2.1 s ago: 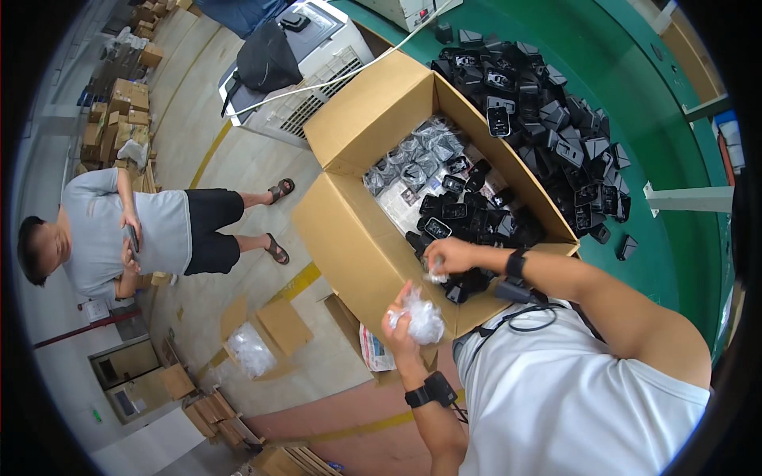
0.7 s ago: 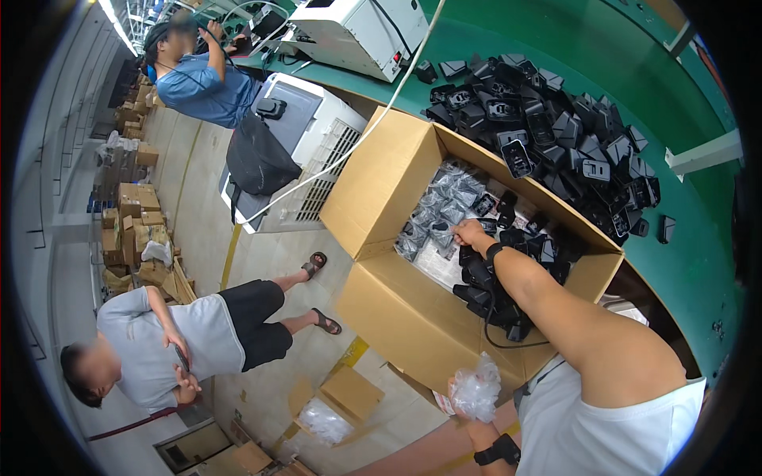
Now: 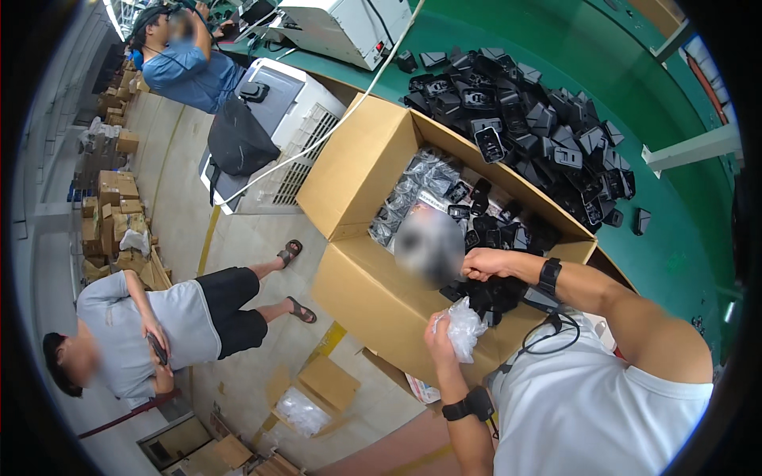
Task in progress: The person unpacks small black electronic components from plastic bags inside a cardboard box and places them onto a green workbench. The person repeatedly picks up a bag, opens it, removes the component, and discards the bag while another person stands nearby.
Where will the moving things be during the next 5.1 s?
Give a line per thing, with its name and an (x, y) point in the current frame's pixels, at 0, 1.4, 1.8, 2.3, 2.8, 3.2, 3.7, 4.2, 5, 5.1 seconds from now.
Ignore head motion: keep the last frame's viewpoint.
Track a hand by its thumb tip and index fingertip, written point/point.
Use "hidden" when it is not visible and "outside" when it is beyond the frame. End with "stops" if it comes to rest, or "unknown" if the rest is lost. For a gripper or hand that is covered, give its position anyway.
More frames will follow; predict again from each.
wad of clear plastic bags: (462, 330) (487, 311) (493, 338) (484, 319) (483, 305) (495, 339) (475, 314) (495, 318) (502, 321) (503, 323)
small clear component bag: hidden (444, 179) (440, 181) (442, 201) (473, 277) hidden hidden hidden hidden hidden
small clear component bag: hidden hidden hidden hidden (429, 154) (426, 166) (433, 203) (472, 269) (487, 287) (486, 291)
left hand: (444, 317)/(448, 312) (481, 306)/(474, 310) (485, 334)/(477, 335) (478, 309)/(454, 294) (473, 299)/(466, 291) (490, 335)/(474, 315) (466, 306)/(459, 301) (479, 299)/(479, 300) (491, 312)/(483, 305) (493, 314)/(486, 305)
right hand: (457, 263)/(475, 267) (468, 252)/(472, 260) (434, 192)/(449, 196) (449, 205)/(458, 213) (465, 252)/(467, 259) (417, 170)/(427, 185) (448, 208)/(459, 217) (486, 291)/(502, 292) (501, 286)/(509, 294) (497, 287)/(507, 293)

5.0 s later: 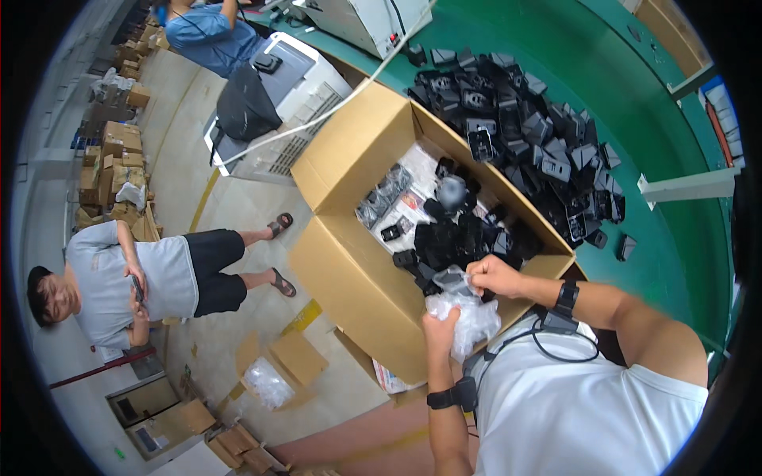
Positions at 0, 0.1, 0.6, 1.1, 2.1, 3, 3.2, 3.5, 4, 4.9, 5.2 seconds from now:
wad of clear plastic bags: (469, 320) (470, 323) (469, 307) (455, 325) (459, 316) (463, 322) (462, 321) (448, 324) (442, 380) (444, 387) (467, 378)
small clear component bag: (454, 281) (453, 285) (464, 272) (470, 246) hidden hidden hidden hidden hidden hidden hidden
small clear component bag: (450, 190) (450, 190) (450, 190) (450, 190) (469, 267) (479, 294) (472, 304) (476, 253) (485, 286) (488, 306) (483, 319)
left hand: (459, 310)/(452, 301) (461, 312)/(456, 303) (461, 294)/(457, 288) (448, 312)/(440, 305) (427, 296)/(447, 292) (455, 292)/(455, 295) (440, 291)/(443, 295) (420, 311)/(429, 313) (423, 371)/(429, 365) (424, 384)/(427, 375) (458, 383)/(458, 373)
right hand: (471, 285)/(478, 294) (467, 285)/(476, 293) (462, 280)/(470, 282) (473, 256)/(477, 249) (482, 291)/(475, 284) (470, 295)/(496, 283) (461, 292)/(485, 286) (457, 236)/(461, 237) (494, 295)/(485, 285) (480, 306)/(471, 301) (479, 311)/(479, 308)

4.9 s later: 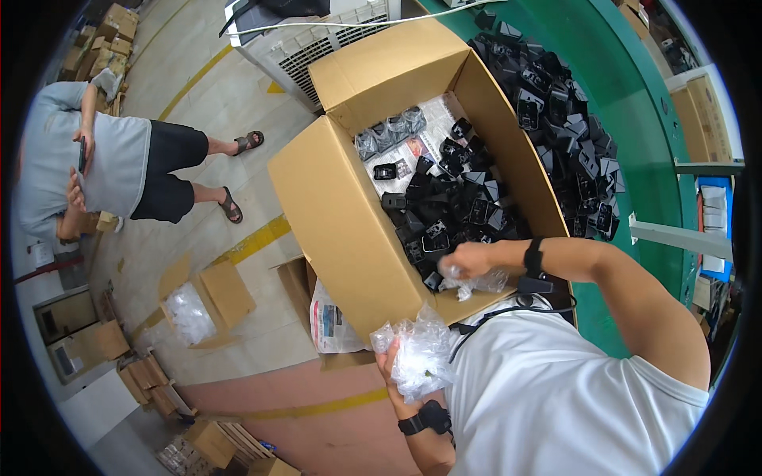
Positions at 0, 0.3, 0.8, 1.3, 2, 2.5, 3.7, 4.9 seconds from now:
wad of clear plastic bags: (418, 355) (449, 349) (458, 348) (438, 273) (439, 272) (435, 227) (437, 261) (392, 314)
small clear component bag: (467, 280) (450, 294) (476, 266) (419, 226) hidden hidden hidden hidden
left hand: (397, 346)/(399, 337) (439, 352)/(437, 342) (462, 338)/(457, 325) (437, 288)/(435, 269) (442, 276)/(433, 255) (424, 234)/(435, 212) (434, 250)/(434, 236) (386, 308)/(384, 293)
right hand: (461, 276)/(453, 269) (450, 284)/(449, 281) (482, 279)/(476, 282) (451, 255)/(448, 239) (506, 276)/(492, 237) (450, 240)/(448, 232) (437, 251)/(423, 217) (425, 238)/(426, 236)

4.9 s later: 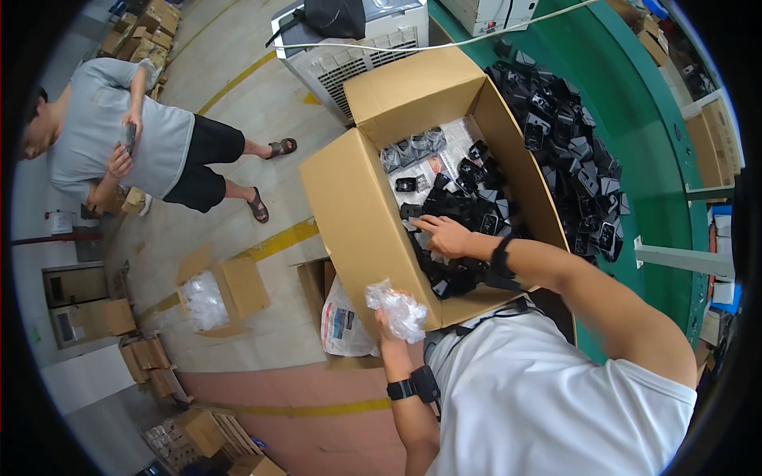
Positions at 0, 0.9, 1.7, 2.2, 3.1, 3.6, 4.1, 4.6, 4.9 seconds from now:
wad of clear plastic bags: (399, 311) (410, 287) (406, 330) (412, 313) (409, 309) (405, 318) (396, 314) (417, 284) (421, 275)
handful of clear component bags: (412, 150) (412, 150) (422, 149) (442, 186) (440, 146) (397, 155) (397, 156) (471, 173) (468, 197)
left hand: (394, 304)/(393, 291) (428, 310)/(411, 287) (410, 330)/(394, 311) (419, 337)/(404, 318) (415, 337)/(400, 319) (417, 339)/(401, 321) (406, 336)/(386, 316) (418, 307)/(405, 294) (426, 274)/(420, 264)
right hand: (437, 247)/(438, 244) (424, 242)/(417, 246) (430, 150)/(427, 162) (448, 197)/(451, 207) (444, 165)/(437, 164) (392, 172)/(397, 173) (391, 179)/(397, 179) (481, 188)/(474, 183) (479, 206)/(471, 206)

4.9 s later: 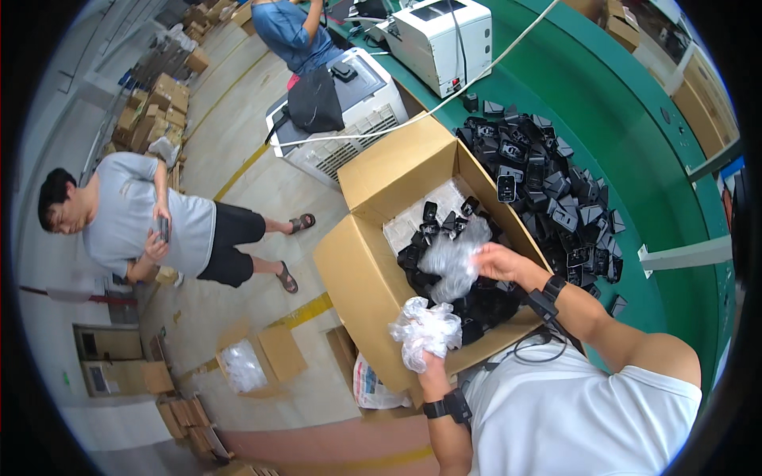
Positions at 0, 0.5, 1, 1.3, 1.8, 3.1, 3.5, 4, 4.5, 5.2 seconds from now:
wad of clear plastic bags: (426, 331) (455, 308) (473, 323) (474, 321) (492, 326) (453, 337) (454, 304) (458, 265) (473, 263) (496, 242)
handful of clear component bags: (455, 259) (467, 255) (485, 279) (499, 283) hidden hidden hidden hidden hidden hidden
left hand: (429, 330)/(425, 321) (464, 324)/(455, 314) (470, 338)/(466, 328) (474, 341)/(462, 333) (495, 325)/(495, 311) (450, 336)/(447, 327) (449, 295)/(453, 288) (447, 250)/(452, 233) (450, 243)/(457, 228) (508, 244)/(494, 230)
right hand: (469, 263)/(463, 264) (472, 288)/(473, 286) (498, 323)/(490, 311) (500, 321)/(495, 315) (505, 324)/(504, 323) (505, 309)/(501, 308) (469, 316)/(470, 308) (459, 252)/(449, 239) (478, 252)/(457, 236) (497, 257)/(475, 233)

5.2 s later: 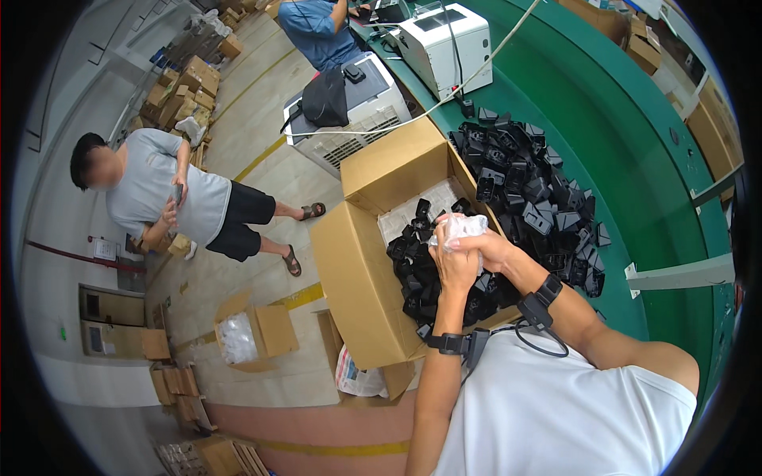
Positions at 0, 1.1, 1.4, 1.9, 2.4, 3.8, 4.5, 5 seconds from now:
wad of clear plastic bags: (460, 234) (441, 223) (447, 239) (432, 260) (387, 249) (390, 265) (425, 280) (432, 281)
left hand: (473, 239)/(461, 224) (460, 222)/(429, 202) (490, 254)/(456, 196) (431, 241)/(423, 248) (375, 234)/(389, 222) (367, 245)/(381, 253) (426, 269)/(429, 256) (432, 272)/(435, 260)
right hand: (455, 246)/(441, 224) (436, 224)/(425, 220) (433, 235)/(421, 231) (428, 222)/(416, 231) (386, 262)/(376, 234) (420, 269)/(415, 249) (443, 269)/(437, 256) (443, 265)/(443, 251)

